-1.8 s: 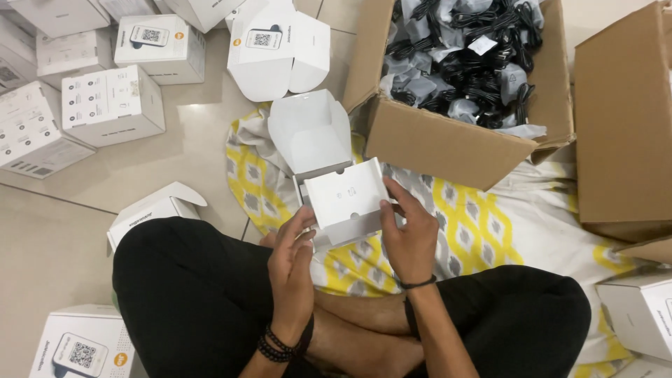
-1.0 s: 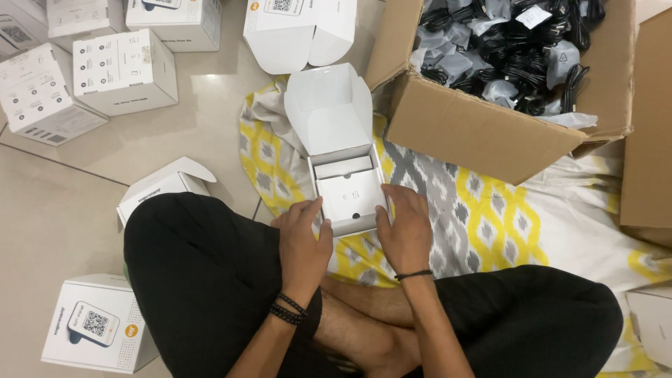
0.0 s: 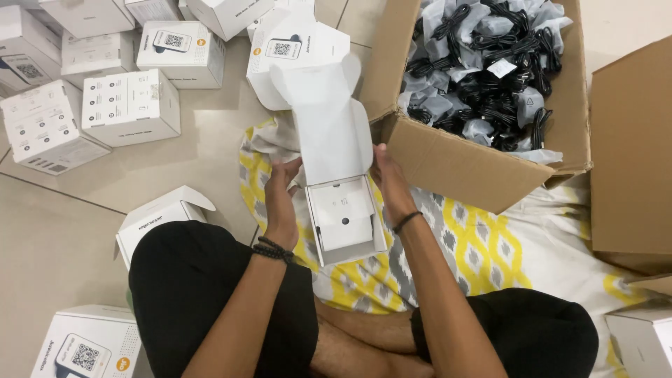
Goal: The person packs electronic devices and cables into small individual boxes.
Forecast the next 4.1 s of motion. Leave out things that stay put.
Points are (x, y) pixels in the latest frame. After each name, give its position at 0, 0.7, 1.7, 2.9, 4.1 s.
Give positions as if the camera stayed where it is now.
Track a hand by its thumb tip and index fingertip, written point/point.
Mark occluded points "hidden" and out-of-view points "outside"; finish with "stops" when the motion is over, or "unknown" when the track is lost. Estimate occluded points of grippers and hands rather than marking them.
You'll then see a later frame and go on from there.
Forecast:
white product box with QR code: (341, 205) (344, 234) (360, 219) (361, 202) outside
left hand: (277, 162)/(302, 160) (324, 223)/(302, 205) (304, 222)/(316, 193) (367, 251)/(348, 204) outside
right hand: (384, 146)/(365, 146) (364, 231)/(368, 205) (425, 231)/(404, 200) (359, 248)/(383, 203) outside

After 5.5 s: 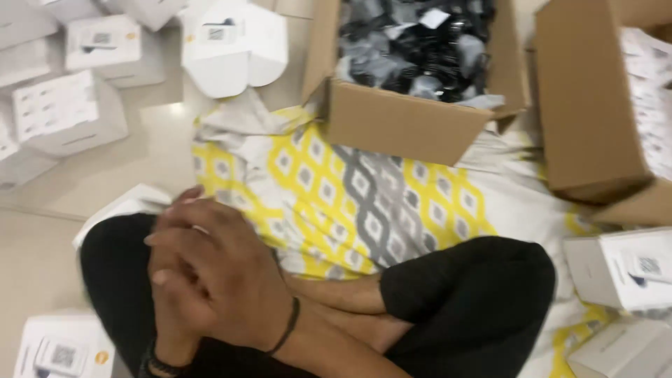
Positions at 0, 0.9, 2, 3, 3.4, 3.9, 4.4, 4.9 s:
white product box with QR code: (65, 349) outside (325, 174) (318, 153) (333, 176) (318, 176) (313, 188) (314, 190)
white cardboard insert: hidden hidden hidden hidden hidden (303, 168) (303, 168) (317, 180)
left hand: (234, 238)/(216, 207) outside (339, 217)/(334, 164) (330, 195)/(339, 173) (342, 214)/(351, 192) (236, 51)/(246, 8) (291, 157)/(297, 151) (313, 197)/(305, 177)
right hand: (166, 272)/(165, 244) outside (373, 188)/(366, 190) (385, 204)/(390, 200) (341, 227)/(343, 205) (330, 231)/(329, 220) (322, 241)/(324, 241) (327, 243)/(327, 241)

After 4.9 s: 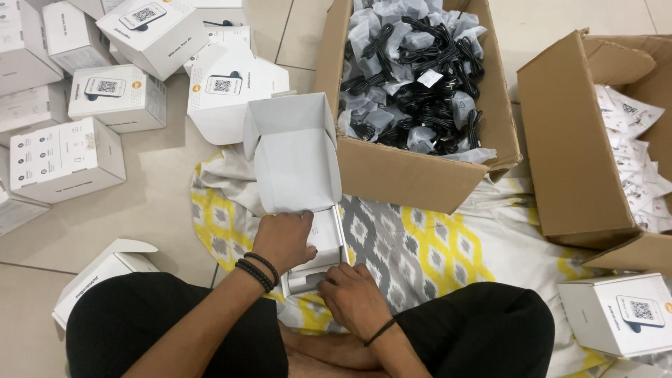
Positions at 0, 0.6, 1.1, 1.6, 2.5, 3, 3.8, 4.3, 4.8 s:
white cardboard insert: (318, 237) (211, 154) (220, 201) (201, 197) stops
coiled black cable: hidden hidden hidden hidden (472, 136) (468, 152) (345, 227) (295, 241) hidden
power adapter in translucent bag: hidden hidden hidden hidden hidden hidden (371, 145) (327, 214) (313, 252)
left hand: (310, 247)/(302, 227) (219, 166)/(173, 127) (215, 211)/(191, 203) (394, 160)/(393, 148) (460, 151)/(438, 150) (354, 48)/(339, 17) (343, 119)/(335, 117) (316, 194)/(313, 200) (293, 239)/(285, 237)
right hand: (326, 297)/(325, 294) (321, 300)/(322, 293) (314, 302)/(321, 278) (439, 159)/(452, 141) (466, 155)/(494, 125) (463, 158)/(471, 149) (366, 233)/(357, 216) (323, 253)/(323, 217) (315, 262)/(313, 243)

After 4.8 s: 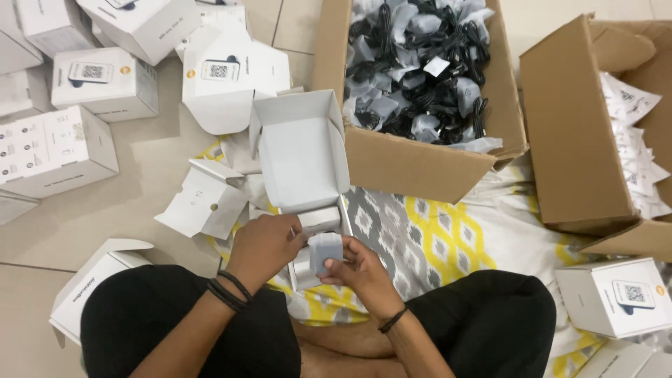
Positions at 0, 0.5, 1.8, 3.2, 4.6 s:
white cardboard insert: (205, 200) (205, 200) (185, 209) (323, 240) (330, 241)
power adapter in translucent bag: (327, 253) (316, 241) (321, 244) hidden hidden
left hand: (303, 237)/(294, 235) (294, 231)/(295, 224) (220, 229)/(193, 217) (293, 270)/(291, 246) (349, 248)/(342, 222)
right hand: (327, 262)/(323, 241) (318, 234)/(318, 241) (223, 204)/(222, 171) (353, 253)/(355, 228) (336, 272)/(350, 235)

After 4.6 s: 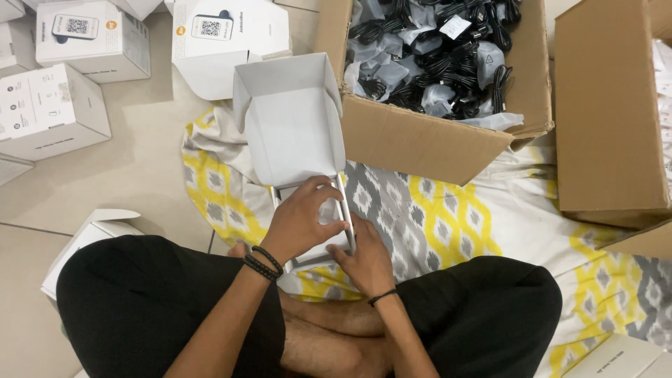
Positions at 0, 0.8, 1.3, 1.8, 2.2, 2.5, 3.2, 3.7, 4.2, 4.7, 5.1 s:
white product box with QR code: (309, 210) (307, 205) (308, 209) (310, 206) (313, 207) (322, 230) (322, 204) (325, 216) (321, 204) (319, 212) (324, 213)
white cardboard insert: (320, 218) (317, 219) (316, 225) (290, 228) (290, 228) hidden hidden hidden hidden hidden hidden
left hand: (345, 225)/(339, 198) (341, 228)/(343, 198) (328, 225)/(331, 185) (238, 149)/(230, 133) (224, 191)/(259, 173) (272, 205)/(285, 199) (266, 224)/(273, 190) (254, 223)/(277, 189) (260, 212)/(275, 183) (254, 210)/(288, 184) (258, 210)/(287, 181)
right hand: (332, 249)/(349, 211) (335, 249)/(350, 212) (338, 249)/(349, 213) (350, 146)/(340, 128) (400, 169)/(349, 159) (387, 187)/(346, 182) (379, 216)/(361, 182) (392, 211)/(368, 183) (383, 202)/(367, 177) (381, 198)/(350, 185) (382, 195)/(357, 176)

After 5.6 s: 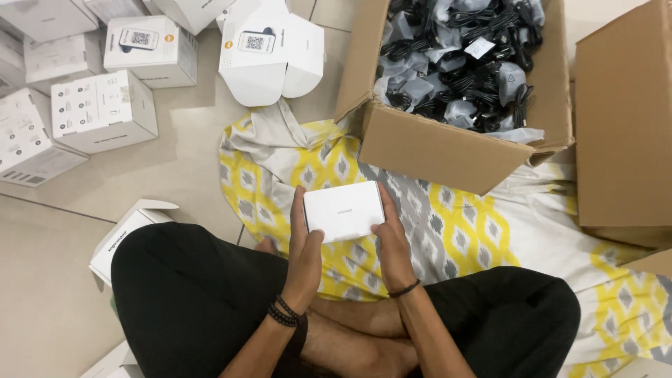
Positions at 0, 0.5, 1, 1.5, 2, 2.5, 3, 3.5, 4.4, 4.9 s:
white product box with QR code: (342, 212) outside outside outside stops
white product box with QR code: (113, 363) (113, 363) (113, 363) (113, 363) outside (57, 371) (363, 219) (367, 223) (349, 202) (344, 195)
left hand: (320, 235)/(302, 193) (611, 312)/(654, 263) (669, 353)/outside (226, 306)/(226, 281) outside outside (355, 225)/(370, 207) (346, 246)/(315, 214) (341, 273)/(350, 233) (343, 261)/(348, 233)
right hand: (377, 228)/(379, 185) (632, 360)/outside (670, 360)/outside (270, 294)/(268, 260) outside/(123, 365) outside/(111, 320) (356, 269)/(322, 266) (396, 258)/(422, 239) (391, 259)/(403, 237) (353, 271)/(356, 248)

